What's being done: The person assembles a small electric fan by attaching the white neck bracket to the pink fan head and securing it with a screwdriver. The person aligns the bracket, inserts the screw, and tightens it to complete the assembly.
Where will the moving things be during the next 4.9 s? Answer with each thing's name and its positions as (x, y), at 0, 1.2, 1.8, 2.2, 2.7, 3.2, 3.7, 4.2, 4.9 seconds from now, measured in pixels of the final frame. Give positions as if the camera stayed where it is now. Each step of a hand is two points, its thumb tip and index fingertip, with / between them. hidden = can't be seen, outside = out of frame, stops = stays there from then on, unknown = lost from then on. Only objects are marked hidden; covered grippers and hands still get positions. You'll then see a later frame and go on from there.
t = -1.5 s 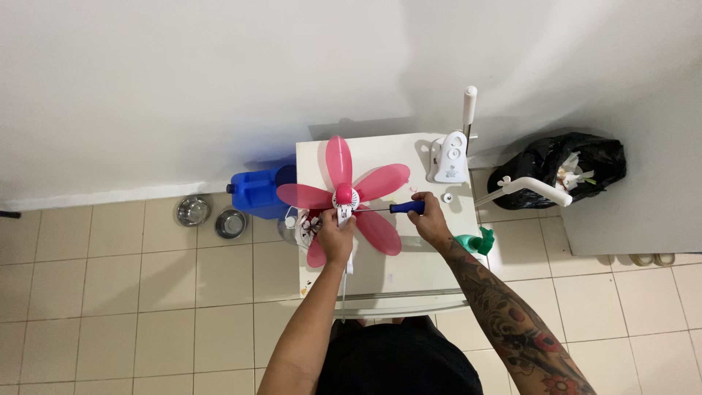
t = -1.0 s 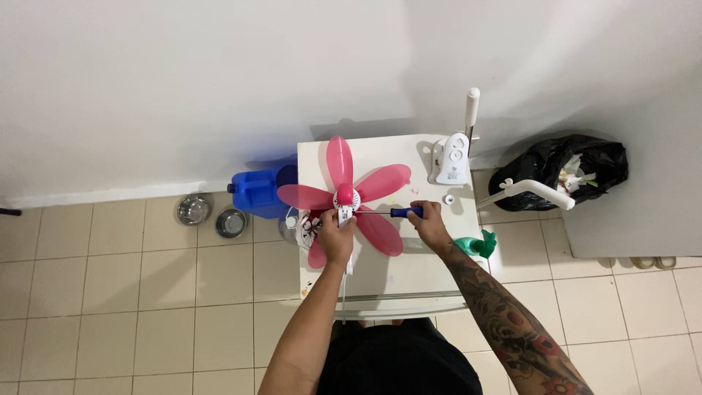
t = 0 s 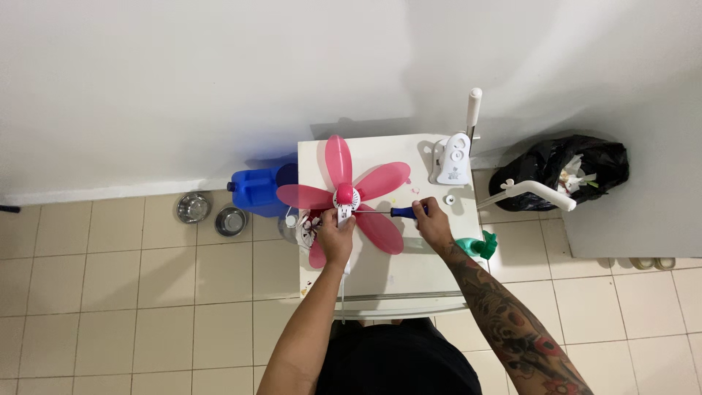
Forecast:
right hand: (415, 206)/(419, 211) (412, 206)/(421, 203) (413, 205)/(420, 207) (410, 212)/(415, 202) (408, 209)/(417, 195) (410, 208)/(411, 202) stops

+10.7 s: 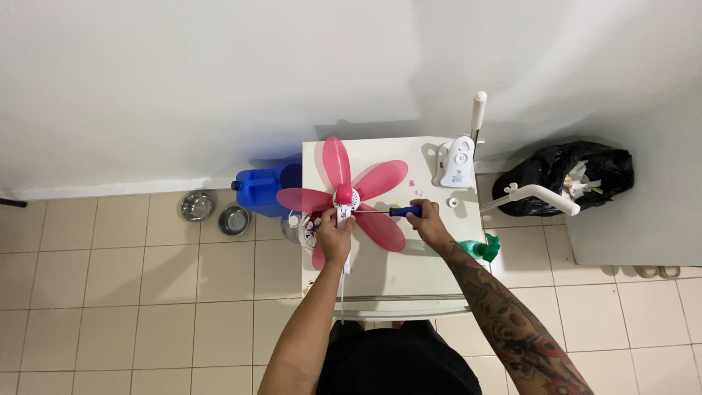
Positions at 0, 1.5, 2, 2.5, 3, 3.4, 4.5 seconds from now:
left hand: (352, 218)/(340, 211) (338, 213)/(339, 211) (342, 213)/(343, 214) (339, 211)/(342, 211) (338, 210)/(342, 213) (339, 211)/(342, 215) (351, 220)/(341, 213)
right hand: (408, 213)/(413, 203) (416, 206)/(413, 199) (421, 198)/(417, 206) (413, 208)/(416, 204) (415, 213)/(414, 205) (413, 207)/(419, 211) (413, 213)/(416, 208)

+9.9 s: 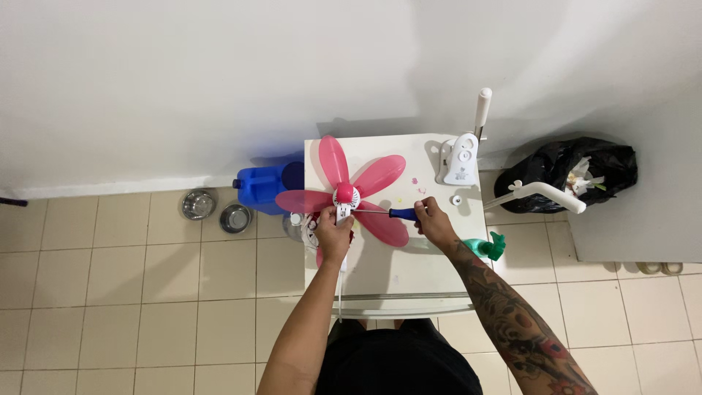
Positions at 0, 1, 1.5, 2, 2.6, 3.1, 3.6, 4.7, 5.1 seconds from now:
blue-handled screwdriver: (397, 213) (398, 215) (399, 214) (398, 213) (398, 213) (397, 214) (397, 215) (385, 212) (372, 211)
left hand: (351, 217)/(339, 210) (352, 218)/(341, 210) (352, 218)/(340, 210) (352, 218)/(341, 211) (352, 218)/(340, 210) (352, 218)/(339, 211) (350, 217)/(338, 209) (338, 212)/(328, 204) (333, 206)/(325, 196)
right hand: (417, 205)/(419, 210) (412, 213)/(417, 208) (412, 214)/(417, 206) (412, 211)/(417, 207) (412, 206)/(414, 207) (409, 216)/(413, 206) (409, 218)/(416, 205) (393, 219)/(402, 205) (380, 209)/(391, 208)

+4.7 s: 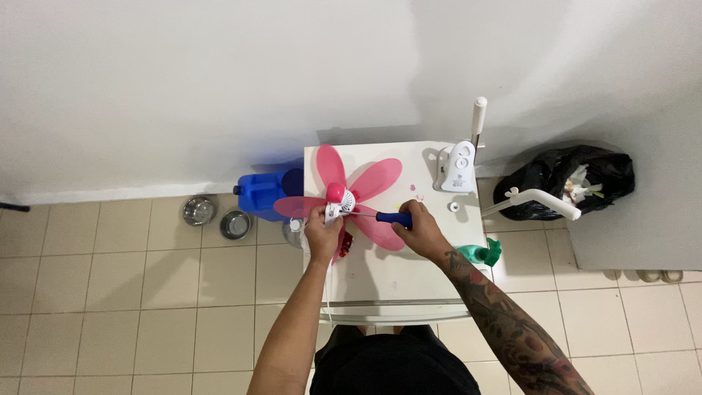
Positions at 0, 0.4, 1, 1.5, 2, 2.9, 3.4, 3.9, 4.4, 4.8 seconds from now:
blue-handled screwdriver: (385, 217) (372, 216) (369, 220) (372, 226) (373, 227) (373, 228) (375, 226) (375, 234) stops
right hand: (393, 224)/(403, 210) (381, 213)/(391, 213) (380, 225)/(386, 228) (375, 237)/(383, 228) (378, 240)/(386, 228) (378, 239)/(379, 228) (379, 236)/(383, 225) (382, 230)/(373, 244) (373, 234)/(378, 233) (380, 243)/(385, 230)

